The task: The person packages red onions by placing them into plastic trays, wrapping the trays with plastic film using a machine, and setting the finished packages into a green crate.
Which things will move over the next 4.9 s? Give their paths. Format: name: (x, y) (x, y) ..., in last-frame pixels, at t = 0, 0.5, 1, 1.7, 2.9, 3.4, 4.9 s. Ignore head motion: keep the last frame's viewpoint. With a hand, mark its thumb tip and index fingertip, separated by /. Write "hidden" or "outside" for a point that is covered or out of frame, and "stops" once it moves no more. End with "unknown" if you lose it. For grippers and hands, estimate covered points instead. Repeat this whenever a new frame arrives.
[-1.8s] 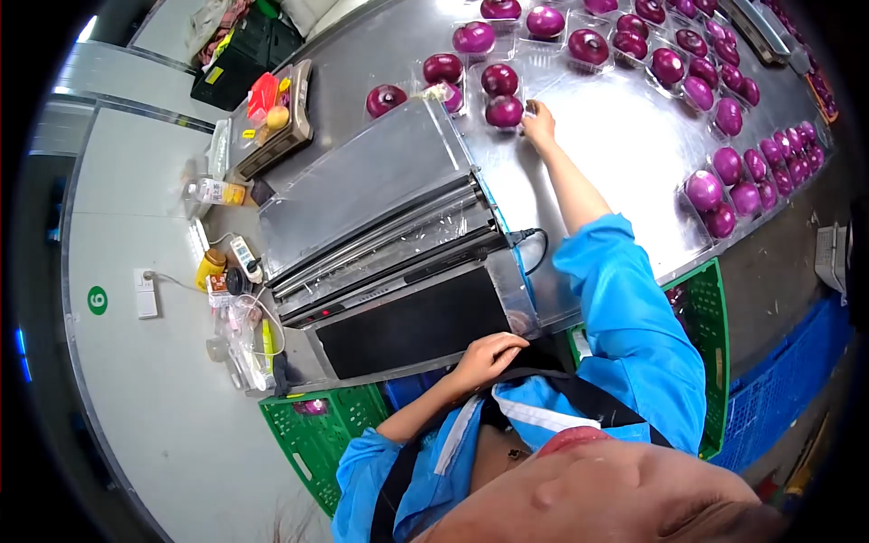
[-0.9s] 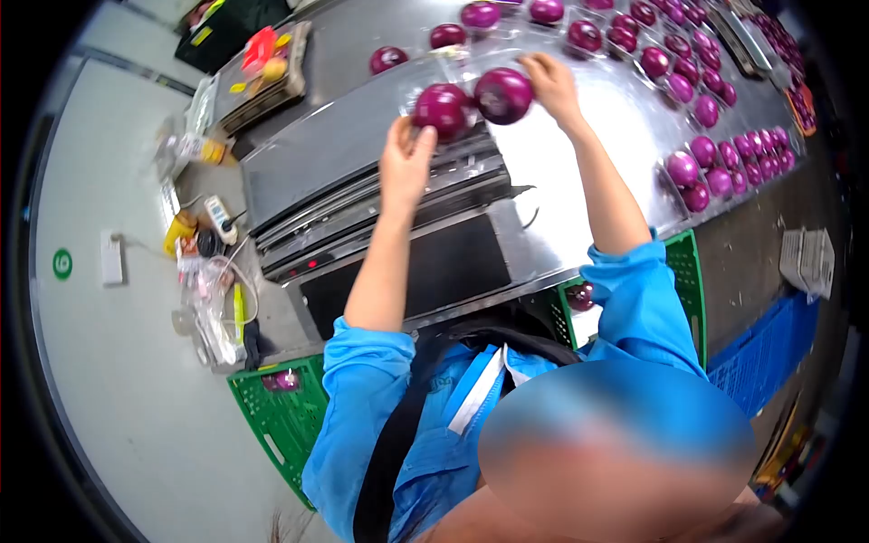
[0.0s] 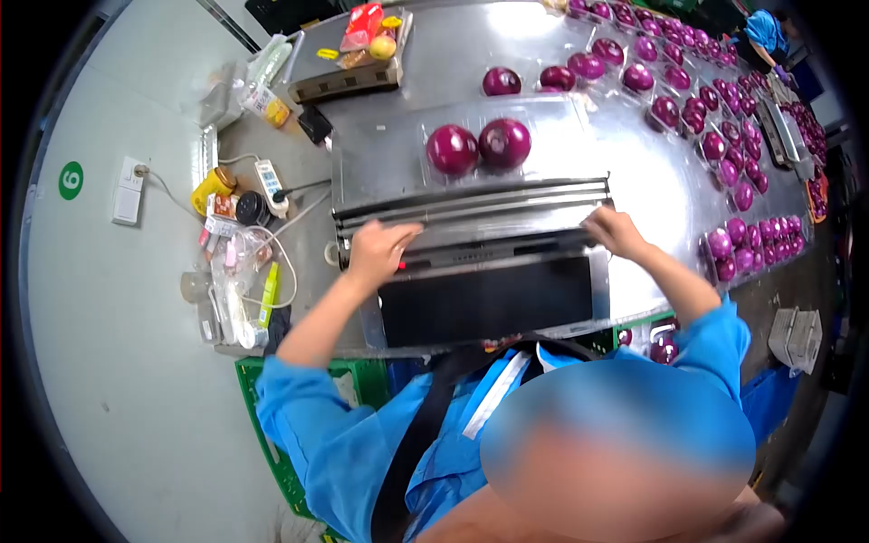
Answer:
clear tray with two red onions: (478, 147) (478, 145) (508, 269) (509, 355) (657, 416) stops
clear tray with two red onions: (557, 83) (557, 83) (557, 83) (557, 83) (557, 83) (557, 83) (665, 250)
clear plastic wrapping film: (496, 227) (478, 168) (493, 254) (484, 226) stops
left hand: (413, 237)/(419, 222) (422, 120)/(427, 115) (439, 251)/(453, 266) (463, 362)/(460, 362) (632, 388)/(631, 384) (614, 335)/(615, 332) (667, 228)/(644, 221)
right hand: (585, 226)/(584, 219) (509, 110)/(499, 109) (549, 229)/(542, 241) (550, 348)/(547, 357) (665, 426)/(656, 423) (690, 389)/(693, 390) (696, 247)/(692, 240)

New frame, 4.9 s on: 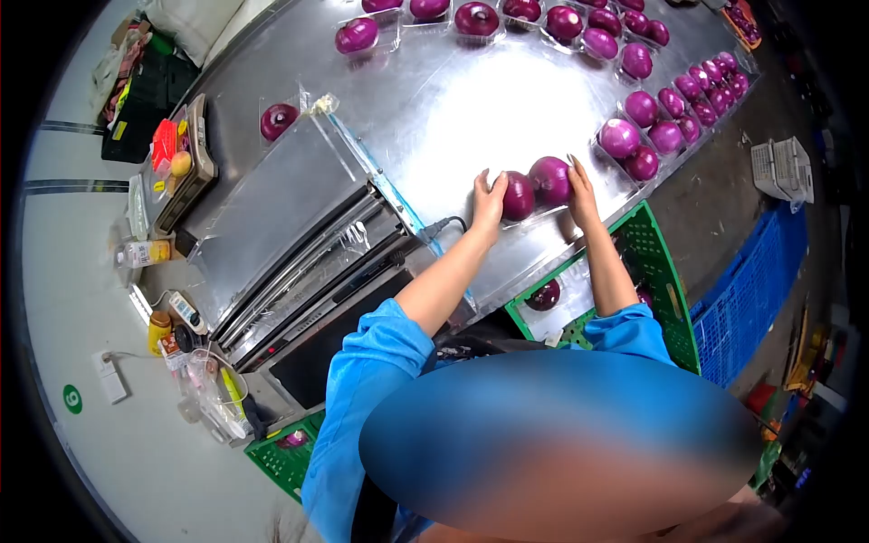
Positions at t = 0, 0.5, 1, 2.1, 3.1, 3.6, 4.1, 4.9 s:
clear tray with two red onions: (534, 189) (280, 208) (239, 255) (230, 271) (398, 384) (426, 448) (630, 396) (658, 365)
clear plastic wrapping film: (310, 278) (310, 278) (309, 264) (286, 250) (307, 293) stops
left hand: (507, 174)/(485, 172) (243, 239)/(227, 215) (234, 341)/(234, 324) (203, 278)/(217, 259) (379, 385)/(382, 389) (438, 432)/(447, 415) (566, 362)/(571, 350) (560, 350)/(562, 346)
right hand: (571, 169)/(569, 157) (295, 193)/(306, 151) (354, 232)/(329, 232) (249, 206)/(262, 205) (422, 370)/(418, 372) (453, 424)/(440, 390) (639, 391)/(636, 376) (667, 365)/(668, 368)

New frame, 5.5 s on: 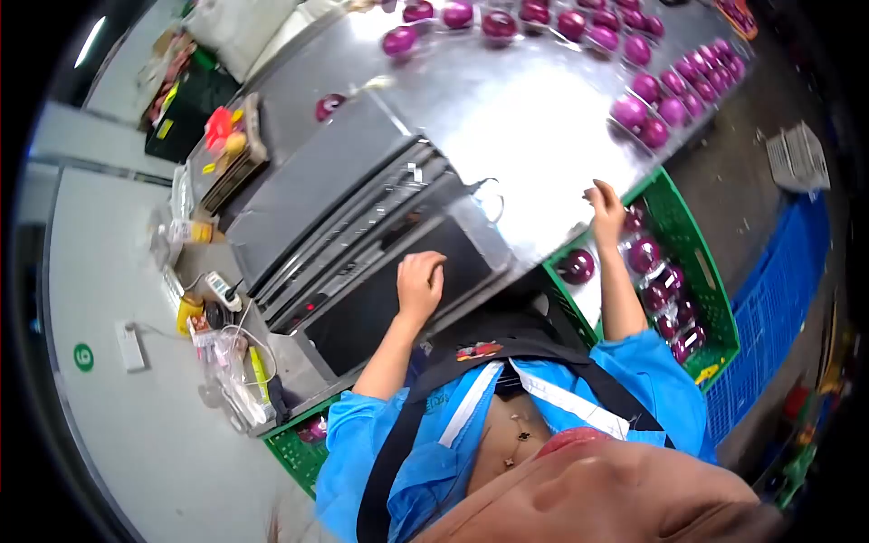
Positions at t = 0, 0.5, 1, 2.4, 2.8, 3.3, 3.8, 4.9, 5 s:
clear tray with one red onion: (330, 107) (330, 107) (353, 98) (434, 103) (310, 179) (307, 177) (307, 177) (392, 286) (395, 291)
clear plastic wrapping film: (353, 244) (353, 244) (353, 244) (353, 244) (353, 244) (352, 217) (316, 156) (397, 270) (408, 291)
left hand: (440, 267)/(441, 261) (419, 266)/(417, 256) (417, 264)/(413, 249) (377, 135)/(381, 101) (282, 208)/(288, 192) (282, 270)/(291, 252) (250, 170)/(258, 167) (327, 318)/(345, 332) (317, 330)/(335, 348)
right hand: (582, 180)/(579, 171) (358, 72)/(354, 64) (389, 79)/(388, 70) (471, 80)/(464, 65) (337, 145)/(343, 141) (391, 178)/(379, 177) (305, 107)/(310, 110) (446, 238)/(451, 253) (467, 237)/(476, 252)

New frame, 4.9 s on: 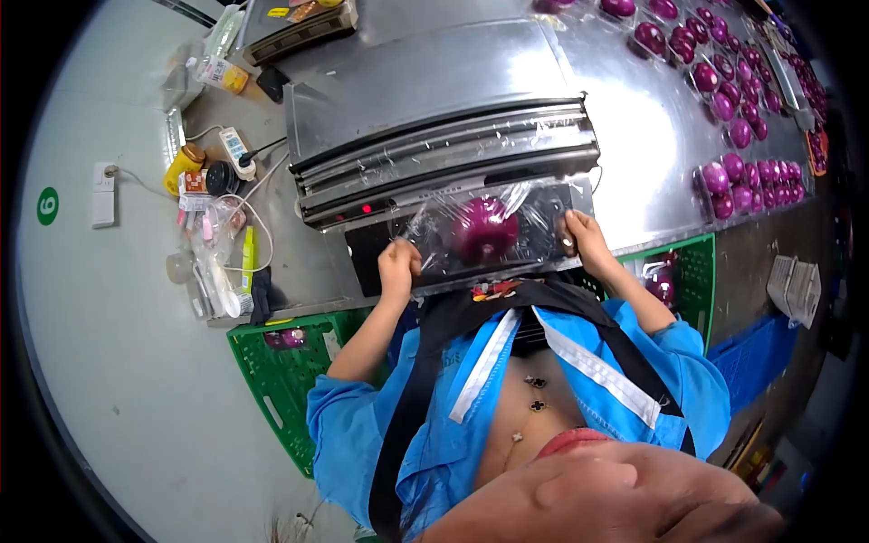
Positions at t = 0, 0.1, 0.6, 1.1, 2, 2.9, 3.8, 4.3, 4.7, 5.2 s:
clear tray with one red onion: (485, 228) (489, 237) (501, 304) (597, 359) (615, 309) hidden (618, 306) stops
clear tray with one red onion: (649, 38) (649, 38) hidden hidden hidden (649, 43) (668, 119) (448, 73) (457, 65) (457, 65)
clear plastic wrapping film: (482, 210) (489, 238) hidden hidden hidden (455, 154) (455, 154) (455, 154) (469, 139) (441, 48)
left hand: (402, 237)/(415, 259) (385, 247)/(401, 275) (495, 294)/(493, 299) (612, 332)/(618, 329) (569, 278)/(570, 274) (569, 212)/(574, 205) (635, 105)/(624, 79) (402, 88)/(381, 75) (379, 156)/(403, 144) (378, 17)/(379, 20)
right hand: (568, 211)/(564, 226) (587, 220)/(590, 238) (497, 318)/(483, 303) (614, 362)/(611, 315) (634, 321)/(629, 323) (647, 57)/(647, 64) (702, 120)/(697, 110) (510, 65)/(512, 62) (557, 128)/(539, 118) outside

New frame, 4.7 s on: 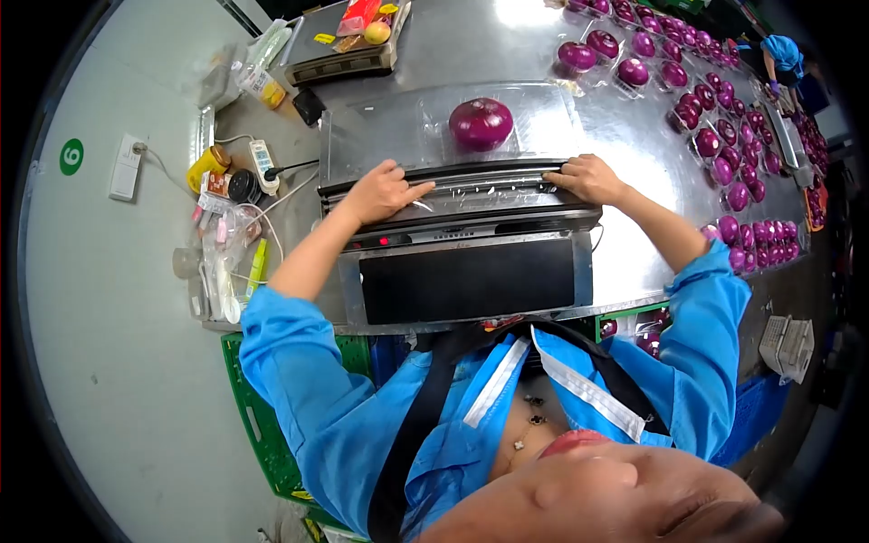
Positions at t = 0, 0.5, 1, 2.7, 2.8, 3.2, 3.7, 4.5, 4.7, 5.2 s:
clear tray with one red onion: (478, 124) (478, 124) (497, 142) (591, 402) (636, 389) (593, 403) (604, 399) hidden hidden hidden
clear tray with one red onion: (577, 57) (577, 57) (577, 57) (577, 57) (577, 57) (577, 57) (577, 57) (582, 63) (609, 113) (661, 237)
clear plastic wrapping film: (486, 190) (471, 102) (474, 157) hidden hidden hidden hidden (487, 200) stops
left hand: (406, 193)/(429, 186) (422, 65)/(422, 68) (420, 120)/(440, 125) (592, 405)/(607, 398) (603, 378)/(607, 374) (587, 353)/(587, 352) (559, 301)/(561, 297) (557, 275)/(567, 262) (577, 268)/(585, 258) (639, 233)/(644, 212)
right hand: (566, 187)/(551, 176) (508, 58)/(503, 61) (536, 107)/(518, 120) (608, 403)/(611, 359) (657, 389)/(649, 356) (615, 411)/(597, 408) (657, 366)/(660, 372) (605, 90)/(609, 85) (633, 144)/(639, 141) (679, 261)/(679, 258)

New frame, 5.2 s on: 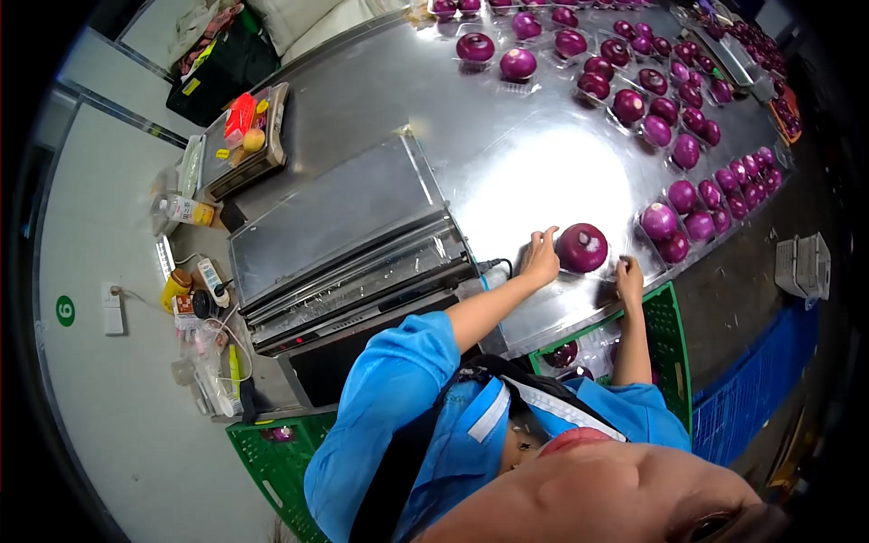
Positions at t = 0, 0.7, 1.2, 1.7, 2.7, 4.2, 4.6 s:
clear tray with one red onion: (582, 248) (355, 204) (302, 241) (302, 241) (316, 265) (432, 447) (593, 429)
clear plastic wrapping film: (360, 286) (360, 286) (349, 280) (309, 259) (344, 266) hidden hidden
left hand: (551, 255)/(551, 229) (328, 225)/(325, 201) (255, 319)/(261, 302) (193, 304)/(202, 298) (270, 269)/(293, 264) (442, 434)/(461, 433) (546, 406)/(552, 396)
right hand: (619, 262)/(621, 257) (415, 177)/(417, 158) (428, 247)/(407, 237) (389, 203)/(383, 201) (346, 215)/(350, 225) (474, 426)/(468, 397) (624, 425)/(619, 410)

